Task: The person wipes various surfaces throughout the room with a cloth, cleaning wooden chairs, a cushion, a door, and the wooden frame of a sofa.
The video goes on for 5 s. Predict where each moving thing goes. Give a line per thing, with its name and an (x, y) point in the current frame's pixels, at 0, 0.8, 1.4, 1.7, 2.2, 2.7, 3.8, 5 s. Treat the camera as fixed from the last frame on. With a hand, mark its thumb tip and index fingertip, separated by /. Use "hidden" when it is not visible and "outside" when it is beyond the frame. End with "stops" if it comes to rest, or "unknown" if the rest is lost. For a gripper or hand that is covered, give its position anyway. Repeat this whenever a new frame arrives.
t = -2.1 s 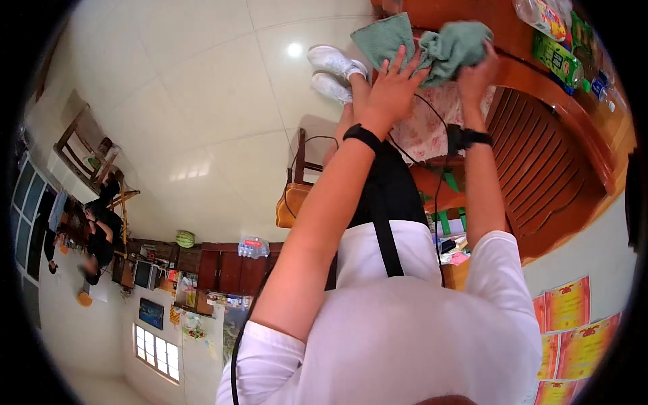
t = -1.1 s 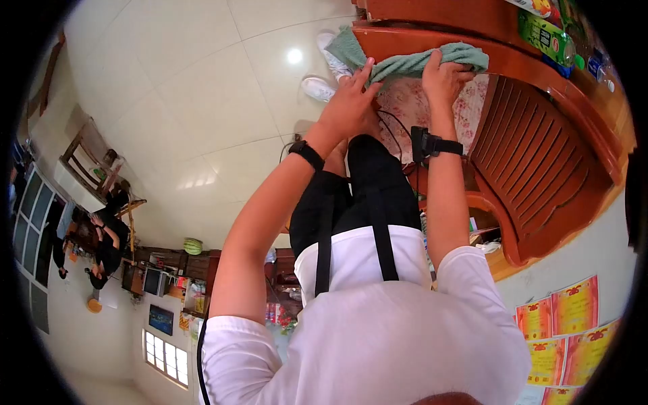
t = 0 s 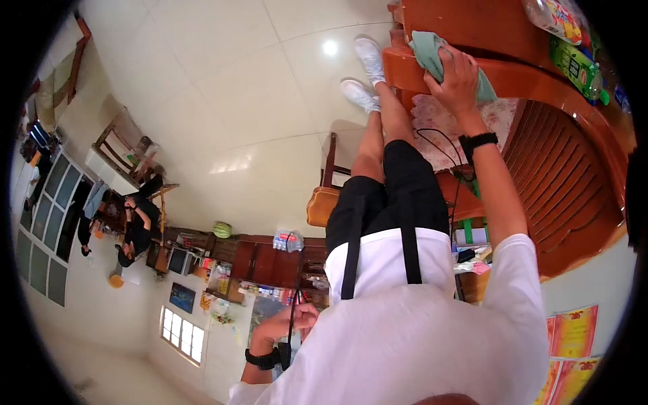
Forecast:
green cloth: (433, 56) (441, 49) (441, 49) (447, 59) (464, 60) (489, 80) (436, 29) (462, 6)
left hand: (310, 311)/(318, 323) (325, 319)/(326, 327) (322, 309)/(320, 315) (299, 203)/(293, 207) (446, 119)/(441, 85) (462, 122)/(468, 72) (414, 35)/(418, 11) outside
right hand: (429, 69)/(438, 51) (433, 54)/(448, 39) (434, 53)/(448, 38) (444, 75)/(454, 56) (456, 71)/(473, 57) (479, 77)/(493, 75) (470, 45)/(474, 34) (465, 46)/(469, 40)

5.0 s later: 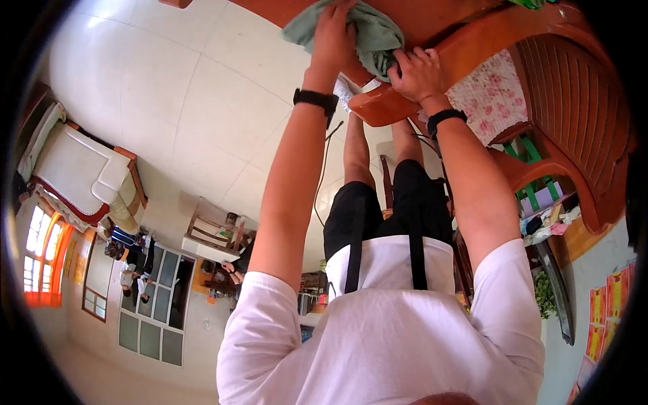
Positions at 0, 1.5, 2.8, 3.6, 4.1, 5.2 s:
green cloth: (367, 32) (376, 62) (412, 58) (410, 51) (379, 81) (361, 93)
left hand: (347, 24)/(354, 3) (369, 74)/(367, 63) (404, 95)/(421, 70) (387, 93)/(394, 69) (364, 119)/(371, 93) (344, 111)/(345, 111)
right hand: (397, 64)/(398, 54) (395, 64)/(395, 42) (433, 40)/(430, 19) (435, 43)/(438, 22) (396, 80)/(398, 61) (373, 115)/(374, 100)

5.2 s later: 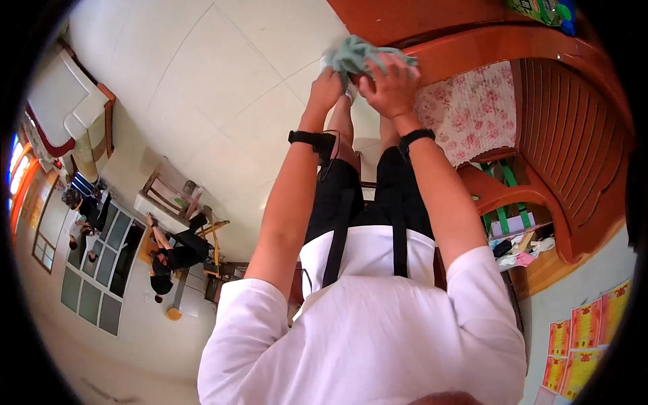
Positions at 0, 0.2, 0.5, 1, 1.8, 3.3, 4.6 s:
green cloth: (359, 56) (356, 57) (399, 50) (348, 62) (329, 99) hidden hidden
left hand: (336, 72)/(337, 75) (355, 72)/(350, 67) (413, 80)/(431, 55) (369, 98)/(372, 75) (277, 115)/(265, 94) unknown
right hand: (367, 76)/(372, 61) (378, 68)/(375, 53) (438, 21)/(447, 11) (360, 67)/(368, 55) (381, 122)/(391, 113) unknown

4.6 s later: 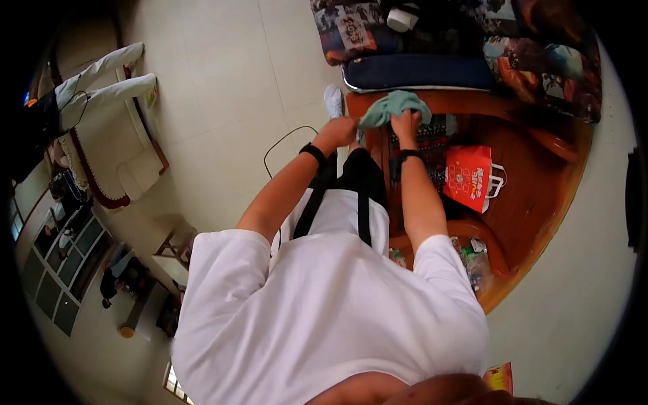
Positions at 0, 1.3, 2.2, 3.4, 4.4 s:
green cloth: (395, 105) (385, 109) (382, 101) (422, 100) (455, 110)
left hand: (352, 129)/(355, 125) (361, 104)/(351, 110) (368, 132)/(353, 111) (385, 43)/(377, 42) (384, 44)/(378, 46)
right hand: (393, 111)/(403, 107) (383, 112)/(392, 102) (367, 122)/(365, 110) (418, 101)/(419, 92) (453, 105)/(457, 108)

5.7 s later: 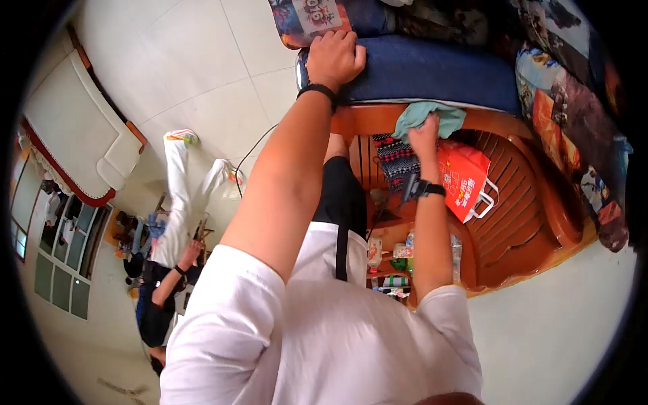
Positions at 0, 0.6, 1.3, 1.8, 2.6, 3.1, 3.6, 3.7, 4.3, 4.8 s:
green cloth: (427, 117) (405, 123) (440, 113) (420, 132) (402, 124) (478, 144) (461, 113) (421, 98) (488, 123) (462, 110)
left hand: (359, 45)/(351, 42) (370, 56)/(361, 46) (369, 55)/(357, 51) (370, 53)/(355, 46) (389, 140)/(416, 117) (503, 134)/(513, 136) (439, 105)/(458, 113) (394, 93)/(417, 98) (498, 117)/(508, 120) (453, 113)/(464, 102)
right hand: (413, 121)/(417, 108) (397, 123)/(404, 120) (443, 112)/(450, 111) (385, 131)/(406, 129) (407, 121)/(420, 116) (431, 120)/(419, 126) (438, 125)/(425, 131) stops

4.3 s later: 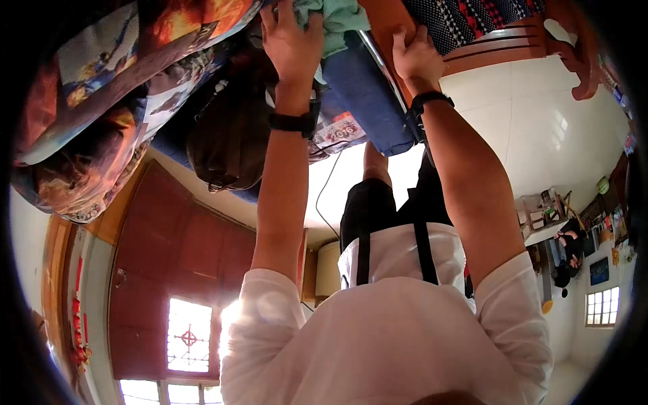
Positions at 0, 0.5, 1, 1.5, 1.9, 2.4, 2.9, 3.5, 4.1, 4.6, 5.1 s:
green cloth: (332, 18) (347, 59) (382, 125) (384, 115) (424, 126) (395, 79) (348, 23) (421, 115) (416, 101) (375, 50) (428, 115)
left hand: (311, 16)/outside (356, 70)/(336, 65) (381, 123)/(363, 121) (395, 115)/(378, 97) (401, 135)/(392, 119) (329, 38)/(320, 19) stops
right hand: (398, 29)/(417, 34) (398, 30)/(417, 32) (397, 30)/(417, 34) (393, 108)/(393, 80) (436, 105)/(445, 93) (396, 93)/(396, 75) outside (432, 128)/(430, 104) (428, 101)/(423, 80) (382, 7)/outside (433, 124)/(445, 105)

